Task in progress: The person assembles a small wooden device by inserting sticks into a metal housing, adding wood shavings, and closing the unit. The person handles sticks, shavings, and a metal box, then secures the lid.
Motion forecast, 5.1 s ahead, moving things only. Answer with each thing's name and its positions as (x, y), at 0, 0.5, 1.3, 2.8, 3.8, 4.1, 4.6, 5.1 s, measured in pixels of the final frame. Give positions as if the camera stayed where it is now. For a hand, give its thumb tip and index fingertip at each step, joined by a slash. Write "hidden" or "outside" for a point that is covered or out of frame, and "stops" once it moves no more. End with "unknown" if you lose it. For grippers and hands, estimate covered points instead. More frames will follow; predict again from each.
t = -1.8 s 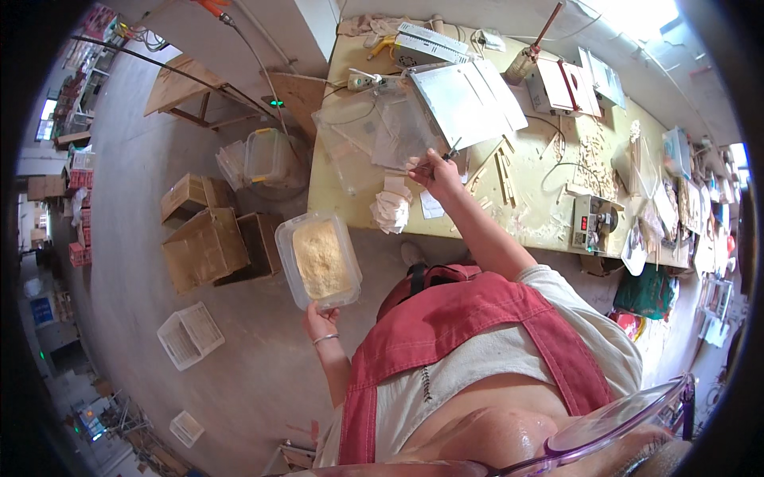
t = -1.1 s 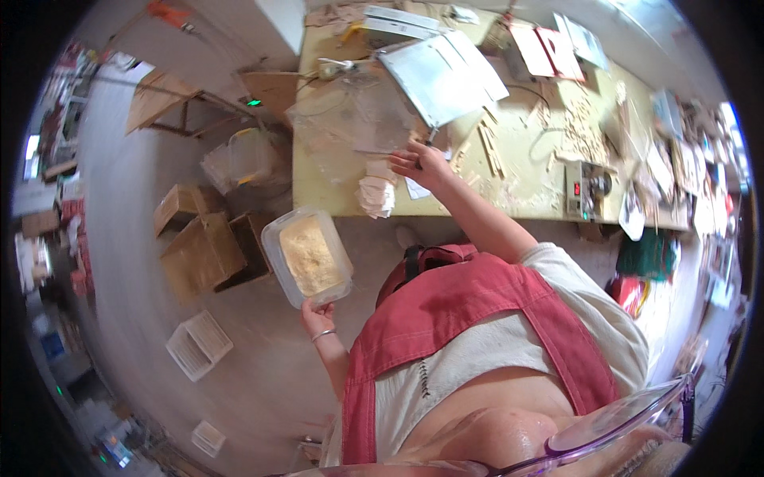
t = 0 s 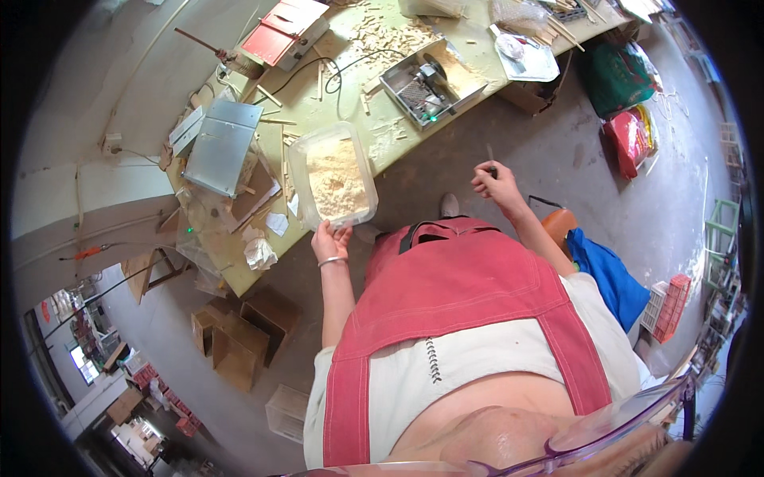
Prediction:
clear plastic tub of sawdust: (334, 178) (360, 137) stops
black-handled screwdriver: (492, 167) (524, 137) (496, 76) (490, 76) (497, 71) (506, 57) (520, 65) (493, 77)
open metal housing with motor and saw blade: (431, 83) (431, 83) (435, 99) (428, 96) (433, 90) (433, 86) (377, 146) (317, 172)
left hand: (324, 222)/(330, 220) (322, 176)/(307, 180) (408, 66)/(399, 76) (402, 92)/(385, 97) (415, 103)/(407, 101) (419, 106)/(405, 100) (362, 189)/(346, 183) (296, 189)/(277, 193)
right hand: (477, 171)/(475, 172) (505, 144)/(501, 148) (484, 91)/(486, 104) (480, 99)/(477, 106) (482, 95)/(477, 103) (488, 79)/(485, 91) (501, 84)/(494, 94) (478, 95)/(474, 104)

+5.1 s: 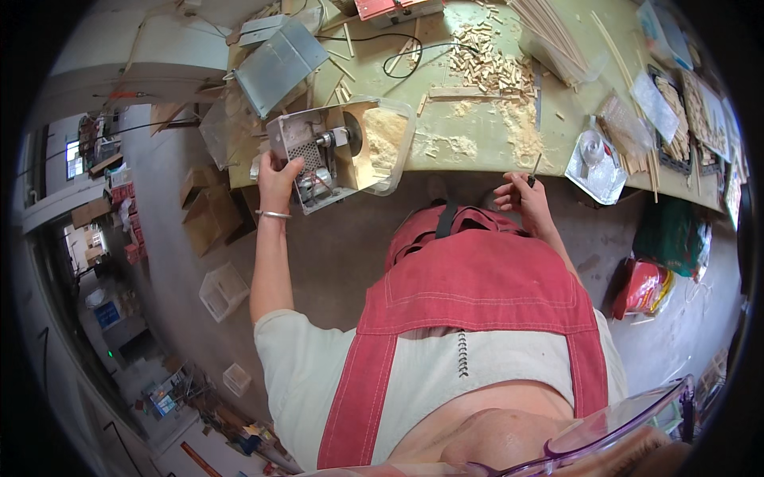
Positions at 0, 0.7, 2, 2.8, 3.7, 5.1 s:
black-handled screwdriver: (532, 175) (475, 176) (504, 142) stops
open metal housing with motor and saw blade: (325, 154) (325, 147) (313, 167) (319, 163) (312, 166) (314, 168)
long thin wooden stick: hidden hidden hidden (480, 96) (421, 145) (400, 136)
left hand: (299, 158)/(286, 149) (306, 148)/(289, 134) (286, 179)/(274, 170) (283, 176)/(279, 172) (280, 178)/(276, 173) (275, 188)/(279, 187)
right hand: (515, 174)/(507, 177) (473, 187)/(475, 188) (534, 57)/(538, 47) (512, 81)/(506, 81) (433, 132)/(429, 139) (426, 122)/(421, 129)

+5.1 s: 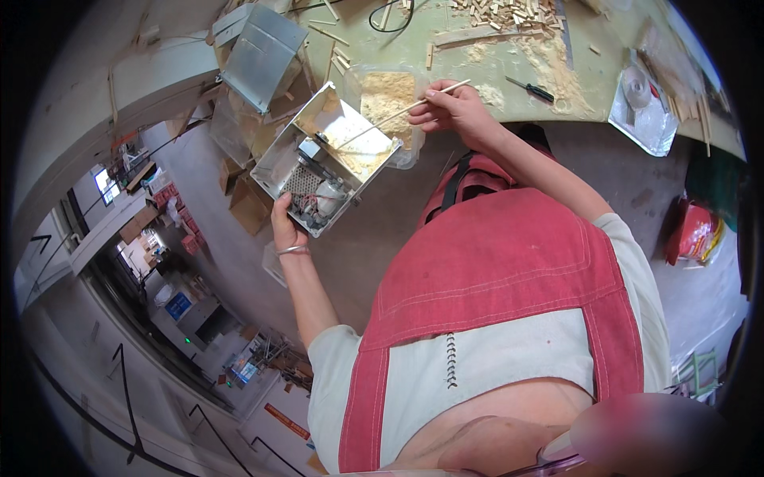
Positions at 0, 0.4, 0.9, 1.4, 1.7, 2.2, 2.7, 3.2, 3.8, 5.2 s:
long thin wooden stick: (401, 113) (420, 142) (372, 161) (371, 153) (374, 152) (384, 153) (414, 134) (422, 136) (432, 130) (388, 84)
left hand: (287, 195)/(292, 190) (292, 191)/(290, 184) (296, 191)/(291, 182) (301, 188)/(286, 180) (303, 186)/(285, 176) (304, 181)/(285, 171) (304, 180)/(286, 173) (296, 190)/(286, 183) (295, 190)/(288, 183) (294, 206)/(300, 195)
right hand: (428, 91)/(425, 98) (447, 134)/(437, 137) (383, 167)/(379, 165) (378, 160)/(375, 153) (379, 153)/(379, 151) (384, 148)/(385, 152) (428, 120)/(424, 126) (433, 123)/(432, 131) (448, 115)/(444, 122) (397, 71)/(388, 82)

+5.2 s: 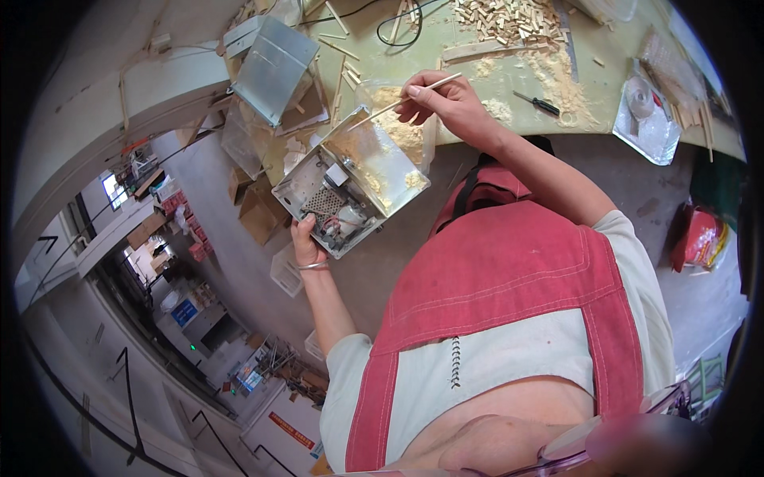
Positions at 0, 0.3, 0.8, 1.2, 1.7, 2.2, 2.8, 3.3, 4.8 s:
long thin wooden stick: (403, 100) (419, 113) (424, 108) (407, 96) (418, 113) (420, 98) (393, 77) (394, 98) (397, 119)
right hand: (412, 88)/(403, 98) (437, 83)/(431, 93) (442, 88)/(438, 97) (429, 77)/(422, 86) (453, 86)/(446, 95) (438, 81)/(429, 91) (401, 52)/(397, 65) (413, 80)/(408, 88) (406, 113)/(403, 113)

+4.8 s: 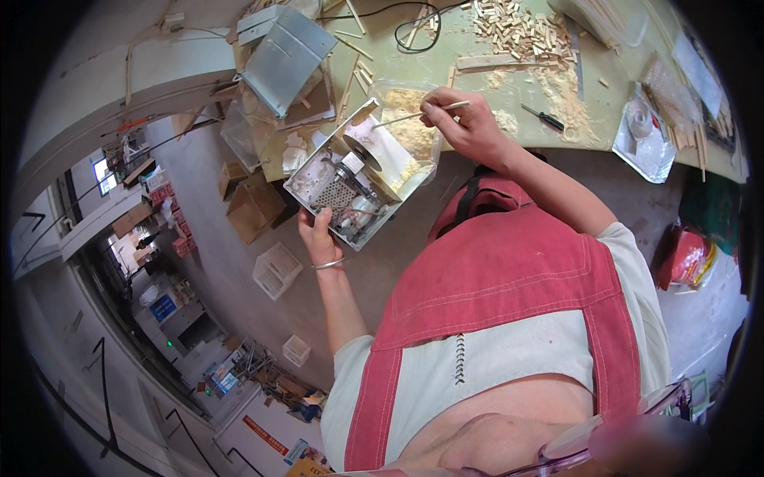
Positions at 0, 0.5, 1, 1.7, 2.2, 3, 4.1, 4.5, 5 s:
long thin wooden stick: (419, 114) (415, 109) (430, 126) (439, 160) (450, 157) (452, 150) (453, 131) (460, 116) (408, 132)
left hand: (324, 210)/(315, 196) (324, 211)/(315, 196) (324, 210)/(317, 196) (328, 205)/(317, 196) (326, 207)/(320, 196) (334, 206)/(324, 198) (326, 193)/(317, 186) (318, 205)/(328, 200) (329, 209)/(343, 197)
right hand: (429, 109)/(425, 110) (429, 101)/(420, 106) (446, 112)/(439, 121) (464, 168)/(455, 163) (477, 156)/(467, 158) (463, 139)/(460, 147) (473, 117)/(468, 122) (496, 106)/(485, 109) (426, 119)/(420, 125)

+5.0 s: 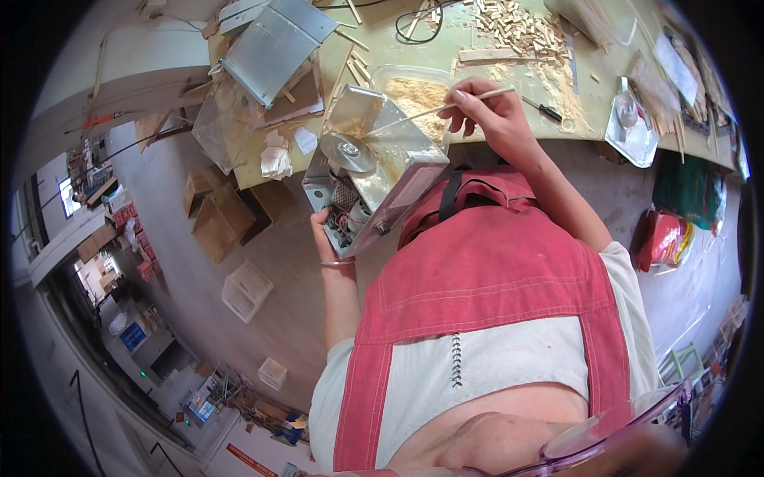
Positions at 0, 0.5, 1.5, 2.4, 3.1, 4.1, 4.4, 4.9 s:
black-handled screwdriver: (544, 111) (544, 111) (548, 111) (590, 102) (580, 94) (581, 73) stops
open metal housing with motor and saw blade: (368, 172) (348, 169) (455, 127) (512, 100) (504, 99) (516, 89) stops
long thin wooden stick: (438, 110) (467, 99) (598, 149) (602, 118) hidden (607, 101) (576, 83) (561, 88)
left hand: (323, 209)/(339, 196) (316, 208)/(317, 195) (412, 153)/(392, 130) (480, 107)/(475, 99) (468, 93)/(470, 96) (528, 111)/(527, 98) (511, 121)/(510, 107) (501, 127)/(499, 114)
right hand: (460, 95)/(450, 103) (484, 92)/(474, 95) (560, 118)/(561, 117) (587, 110)/(592, 115) (580, 102)/(584, 105) (597, 88)/(596, 92) (584, 83)/(584, 86) (555, 86)/(564, 90)

